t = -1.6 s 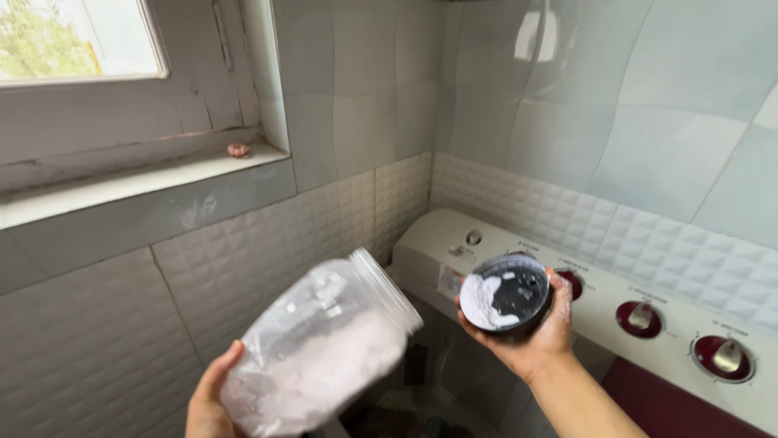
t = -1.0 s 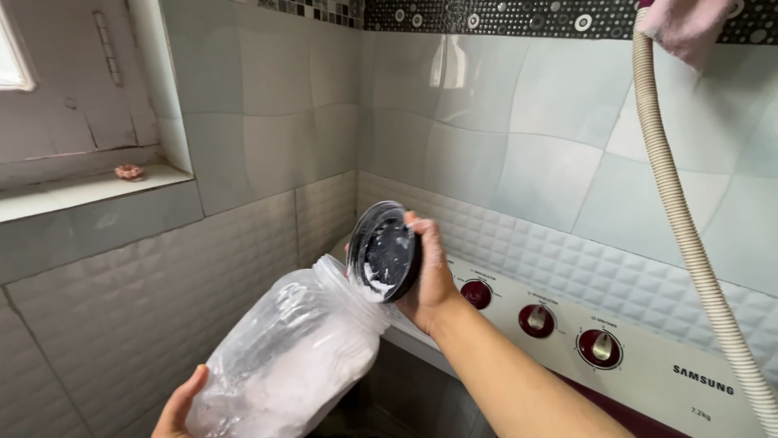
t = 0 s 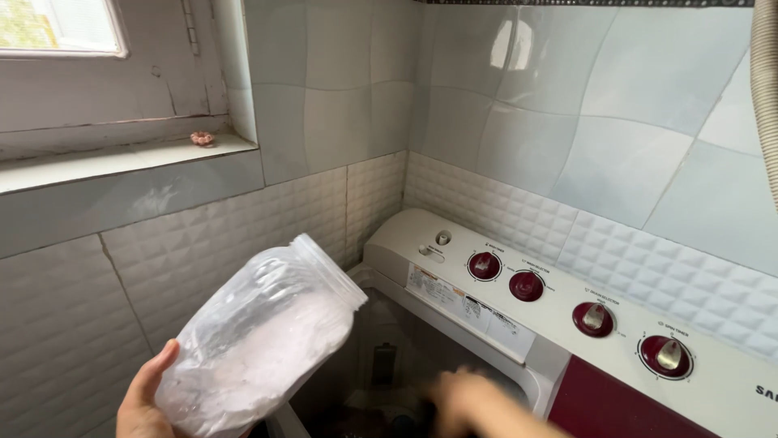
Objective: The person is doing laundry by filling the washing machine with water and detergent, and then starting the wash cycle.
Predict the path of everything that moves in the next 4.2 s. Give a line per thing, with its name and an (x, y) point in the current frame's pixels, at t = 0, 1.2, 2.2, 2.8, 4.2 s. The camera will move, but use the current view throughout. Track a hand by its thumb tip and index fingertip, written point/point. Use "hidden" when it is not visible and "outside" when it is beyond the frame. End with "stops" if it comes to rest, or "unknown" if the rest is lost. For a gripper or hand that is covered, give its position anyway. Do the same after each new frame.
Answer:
clear plastic detergent jar: (259, 341) (315, 309) (318, 317) outside hidden
black jar lid: hidden (409, 262) (414, 278) (240, 241) hidden
left hand: (175, 339)/(202, 334) (230, 298)/(255, 296) (240, 296)/(260, 297) outside/(9, 359) unknown
right hand: (437, 405)/(415, 371) (446, 316)/(455, 321) (435, 238)/(417, 246) (337, 205)/(290, 214) unknown

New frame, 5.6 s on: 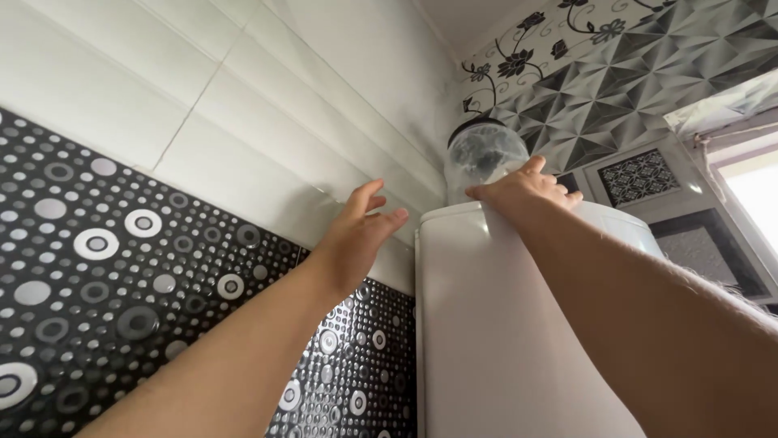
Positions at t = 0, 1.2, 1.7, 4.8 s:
clear plastic detergent jar: (486, 165) (635, 186) hidden hidden
left hand: (401, 210)/(378, 183) outside unknown
right hand: (466, 195)/(541, 164) outside unknown

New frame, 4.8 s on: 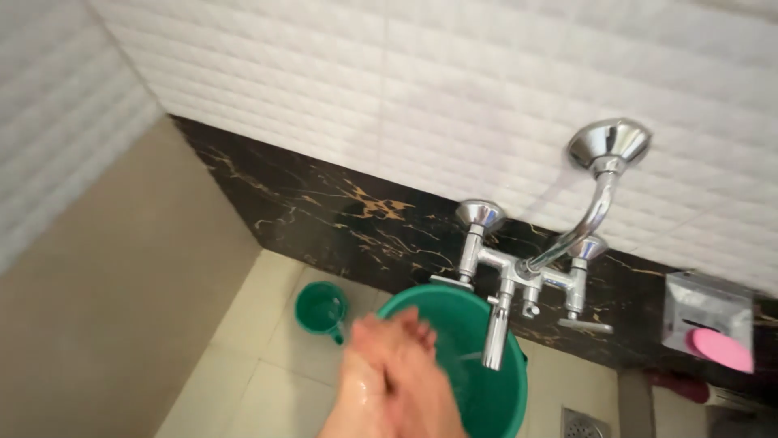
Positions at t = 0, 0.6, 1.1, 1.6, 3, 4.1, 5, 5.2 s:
left hand: (361, 319)/(407, 321) outside outside outside outside outside outside outside
right hand: (390, 400)/(357, 356) outside outside outside outside outside outside outside

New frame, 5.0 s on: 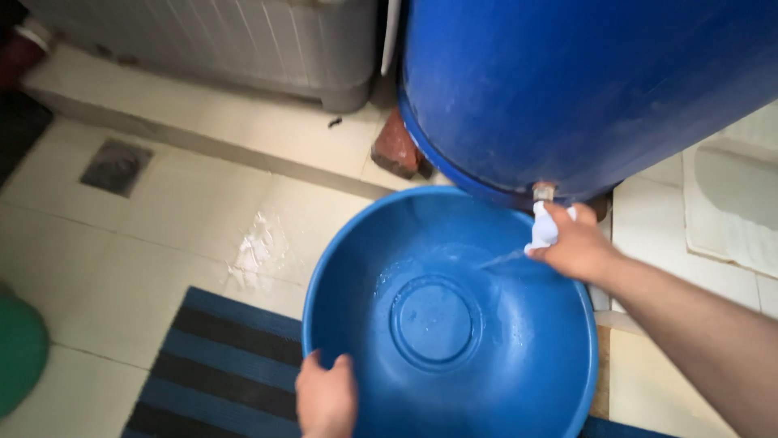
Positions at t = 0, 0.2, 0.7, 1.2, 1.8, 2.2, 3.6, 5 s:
blue plastic basin: (450, 319) (463, 310) stops
left hand: (342, 357)/(309, 354) (376, 294)/(347, 287) unknown
right hand: (530, 251)/(549, 202) (517, 229)/(551, 204) unknown

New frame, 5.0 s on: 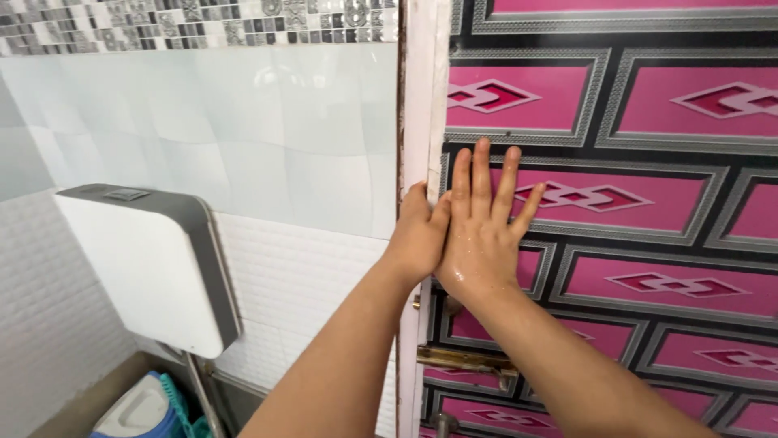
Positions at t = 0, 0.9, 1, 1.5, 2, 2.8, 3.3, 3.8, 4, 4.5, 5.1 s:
pink brick-patterned door: (608, 219) (611, 215) (607, 210) (571, 190) (501, 252) hidden hidden hidden hidden hidden hidden
left hand: (445, 196)/(423, 181) (442, 196)/(421, 180) (440, 197)/(425, 182) (397, 209)/(388, 192) (214, 380)/(184, 353) unknown
right hand: (445, 212)/(470, 149) (437, 234)/(464, 157) (434, 233)/(462, 157) (394, 291)/(414, 199) (373, 327)/(401, 218) unknown

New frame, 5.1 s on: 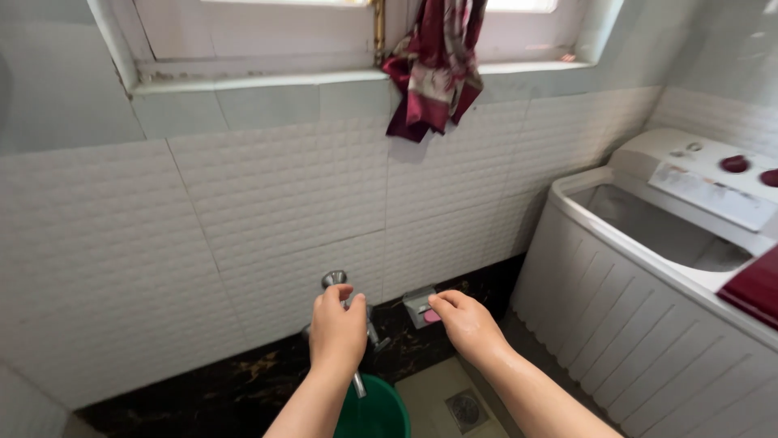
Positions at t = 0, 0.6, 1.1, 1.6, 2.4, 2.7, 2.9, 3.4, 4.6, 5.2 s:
green plastic bucket: (371, 411) (371, 411) (371, 411) (354, 437) outside outside outside outside stops
left hand: (359, 295)/(347, 289) (323, 359)/(316, 364) outside outside outside outside outside outside outside outside
right hand: (433, 299)/(434, 304) (400, 334)/(399, 340) (376, 432)/(374, 432) outside outside outside outside (365, 422)/(360, 433) (362, 384)/(354, 386) outside

